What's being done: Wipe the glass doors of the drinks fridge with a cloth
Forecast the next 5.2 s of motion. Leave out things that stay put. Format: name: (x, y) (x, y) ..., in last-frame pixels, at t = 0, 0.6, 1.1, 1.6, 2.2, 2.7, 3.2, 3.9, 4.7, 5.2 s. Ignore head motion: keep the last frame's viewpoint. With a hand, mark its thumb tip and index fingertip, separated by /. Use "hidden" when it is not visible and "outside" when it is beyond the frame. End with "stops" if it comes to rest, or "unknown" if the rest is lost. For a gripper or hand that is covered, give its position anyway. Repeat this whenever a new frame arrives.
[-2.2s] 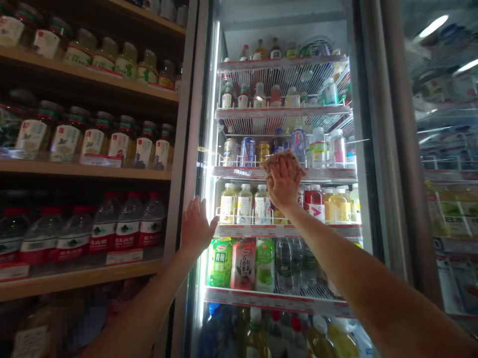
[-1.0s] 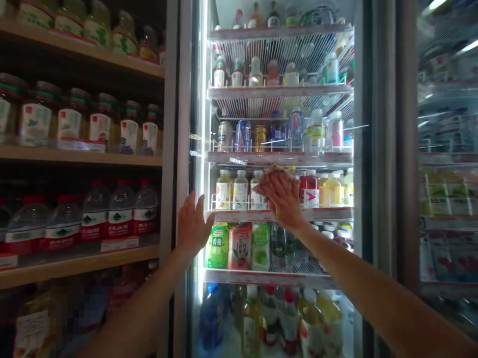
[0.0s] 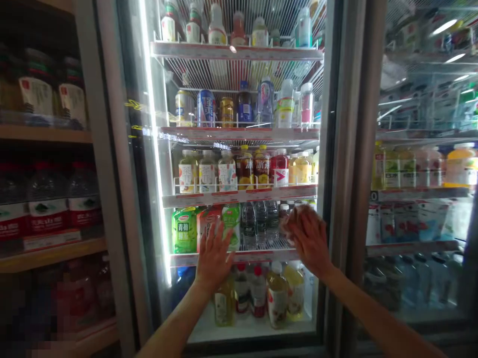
brownish wiping cloth: (300, 223) (243, 271) (230, 255) (158, 236) (247, 219) (258, 220) (267, 213) (217, 182) (163, 232) (154, 240)
left hand: (232, 251)/(232, 232) (202, 269)/(203, 248) (226, 274)/(218, 250) (187, 233)/(171, 220) (247, 232)/(255, 218) (260, 233)/(269, 223) (266, 225)/(277, 216) (239, 196)/(235, 179) (190, 234)/(181, 219) (183, 246)/(174, 231)
right hand: (295, 248)/(287, 234) (244, 273)/(228, 270) (243, 280)/(229, 272) (295, 246)/(291, 228) (302, 248)/(300, 231) (308, 245)/(307, 229) (310, 245)/(307, 230) (309, 246)/(307, 228) (304, 247)/(307, 228) (302, 248)/(304, 229)

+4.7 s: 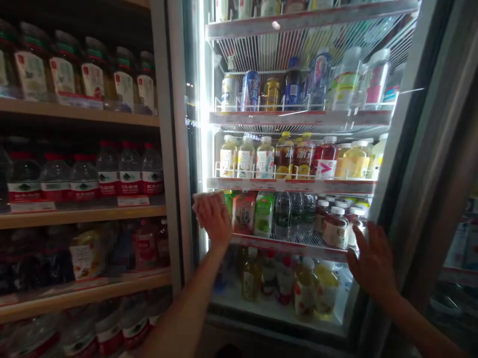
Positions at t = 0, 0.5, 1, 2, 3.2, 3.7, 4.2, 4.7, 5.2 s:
brownish wiping cloth: (208, 207) (201, 213) (296, 205) (359, 225) (277, 208) (239, 211) (203, 214) (211, 183) (229, 163)
left hand: (230, 213)/(224, 198) (223, 223)/(218, 208) (294, 218)/(306, 207) (357, 253)/(379, 249) (281, 229)/(292, 222) unknown
right hand: (350, 247)/(358, 227) (347, 248)/(354, 227) (358, 251)/(360, 228) (407, 280)/(406, 253) (334, 256)/(323, 237) (336, 249)/(333, 228) (336, 250)/(333, 231) (333, 250)/(333, 231) (345, 241)/(347, 219)

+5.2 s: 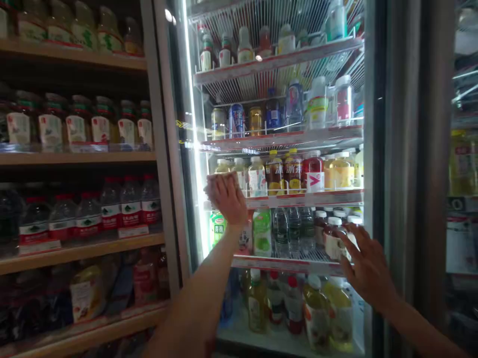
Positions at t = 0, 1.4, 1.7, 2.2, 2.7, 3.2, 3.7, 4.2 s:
brownish wiping cloth: (221, 187) (351, 166) (283, 145) (282, 176) (216, 175) (225, 174) (269, 184) (346, 234)
left hand: (253, 196)/(249, 179) (351, 179)/(368, 171) (301, 160)/(305, 144) (275, 184)/(282, 168) (232, 186)/(231, 172) (256, 186)/(254, 170) (278, 202)/(283, 187) (340, 237)/(361, 234)
right hand: (344, 255)/(340, 232) (375, 224)/(382, 195) (369, 225)/(370, 199) (338, 220)/(333, 197) (322, 221)/(314, 198) (339, 218)/(337, 197) (360, 224)/(359, 200) (389, 236)/(387, 208)

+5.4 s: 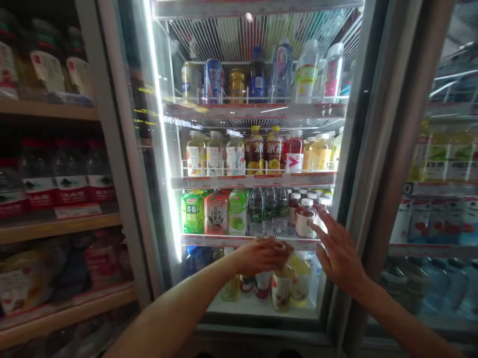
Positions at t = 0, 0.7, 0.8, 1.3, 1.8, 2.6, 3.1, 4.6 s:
brownish wiping cloth: (275, 250) (217, 243) (209, 245) (164, 215) (197, 220) (200, 244) (248, 268) (266, 52)
left hand: (269, 255)/(282, 255) (214, 247)/(226, 246) (207, 253)/(218, 253) (173, 238)/(184, 228) (203, 243)/(205, 226) (163, 268)/(164, 247) (195, 261)/(198, 242) (173, 81)/(157, 62)
right hand: (319, 237)/(310, 216) (274, 243)/(260, 229) (269, 245)/(255, 231) (257, 240)/(245, 228) (205, 248)/(185, 235) (202, 263)/(188, 251) (253, 269)/(236, 260) (266, 67)/(264, 46)

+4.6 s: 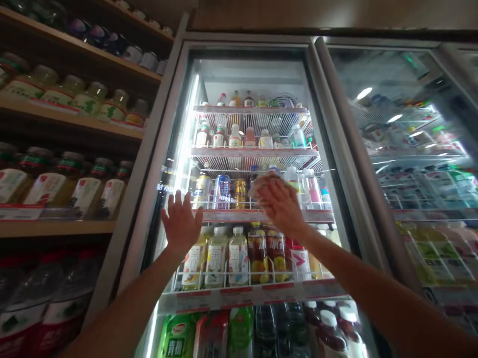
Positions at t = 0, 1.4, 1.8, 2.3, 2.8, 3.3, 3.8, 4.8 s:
brownish wiping cloth: (270, 189) (196, 178) (203, 178) (231, 172) (257, 167) (280, 161) (301, 182) (235, 179)
left hand: (199, 207)/(189, 193) (176, 202)/(174, 188) (190, 188)/(189, 175) unknown
right hand: (272, 198)/(268, 185) (198, 187)/(196, 176) (206, 190)/(204, 175) (303, 189)/(306, 176) (321, 199)/(324, 185) (326, 201)/(337, 183) (323, 202)/(325, 184) (312, 204)/(317, 188)

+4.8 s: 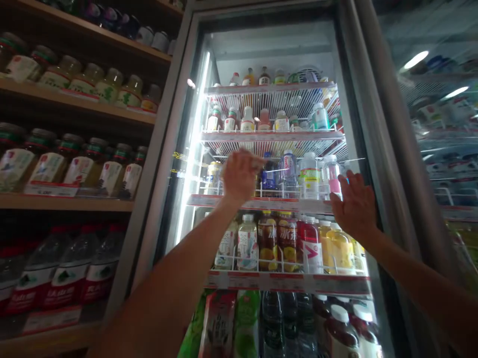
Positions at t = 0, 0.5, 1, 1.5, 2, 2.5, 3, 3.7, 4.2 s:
brownish wiping cloth: (244, 164) (224, 170) (211, 177) (259, 198) (356, 224) (351, 215) (314, 241) (280, 224) (293, 278)
left hand: (272, 176)/(269, 161) (253, 178)/(247, 163) (232, 185)/(227, 170) (255, 205)/(253, 188) (359, 228)/(365, 211) (365, 242)/(373, 227) (321, 260)/(331, 242) (290, 251)/(296, 232) (296, 279)/(302, 259)
right hand: (331, 194)/(338, 176) (324, 196)/(332, 177) (332, 214)/(335, 191) (331, 221)/(333, 198) (387, 224)/(394, 196) (410, 243)/(415, 213) (362, 255)/(365, 227) (337, 269)/(336, 241) (312, 269)/(308, 243)

